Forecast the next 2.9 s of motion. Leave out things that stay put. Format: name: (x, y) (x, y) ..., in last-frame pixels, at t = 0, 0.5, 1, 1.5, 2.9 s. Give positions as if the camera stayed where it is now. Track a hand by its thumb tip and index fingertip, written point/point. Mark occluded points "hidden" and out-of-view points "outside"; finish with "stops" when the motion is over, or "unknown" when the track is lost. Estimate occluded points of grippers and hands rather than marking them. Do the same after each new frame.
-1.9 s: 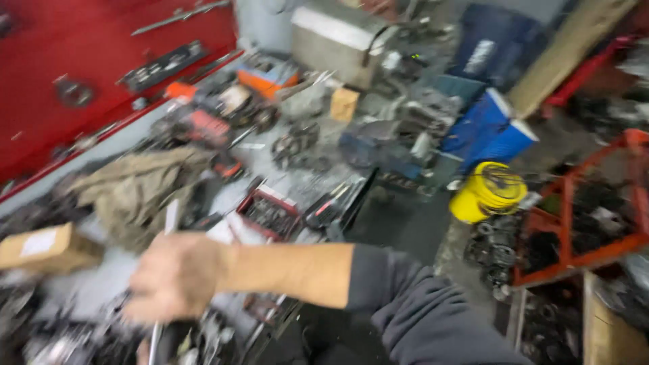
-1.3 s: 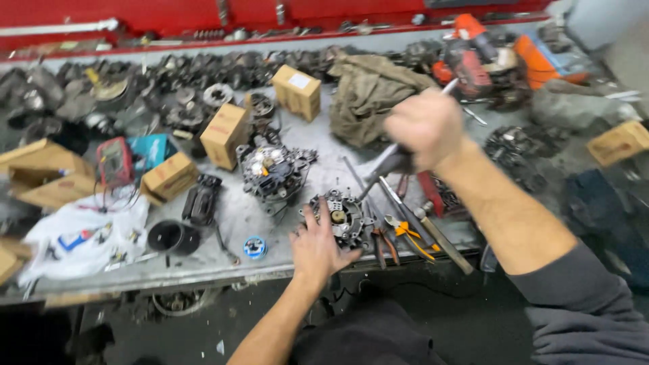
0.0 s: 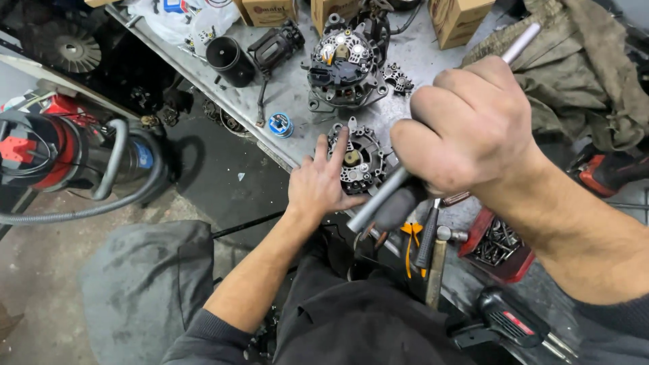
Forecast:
metal T-handle socket wrench: (401, 177) (451, 122) (447, 133) (435, 123) (458, 118)
left hand: (364, 203)/(344, 127) (374, 198)/(329, 124) (343, 199)/(337, 139) (343, 195)/(339, 136) (359, 197)/(331, 125)
right hand: (409, 144)/(432, 136) (459, 113)/(493, 89) (456, 151)/(497, 93) (435, 98)/(457, 80) (484, 167)/(513, 77)

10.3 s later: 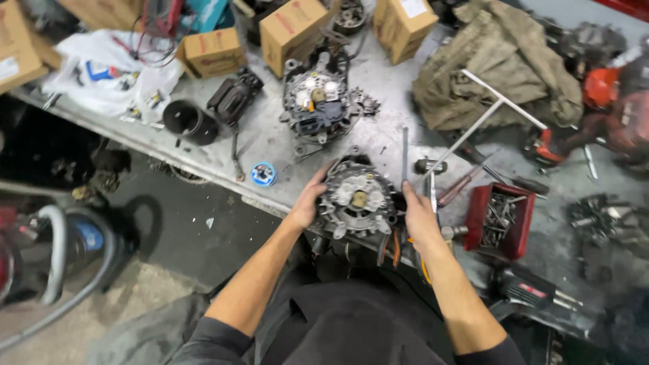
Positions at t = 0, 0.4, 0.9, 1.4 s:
silver alternator with exposed rectifier: (358, 201) (330, 232) (318, 230) (306, 225)
left hand: (319, 187)/(331, 167) (278, 217)/(313, 214) (270, 220)/(304, 213) (261, 211)/(296, 200)
right hand: (406, 188)/(407, 196) (358, 271)/(357, 231) (365, 267)/(370, 249) (530, 178)/(539, 166)

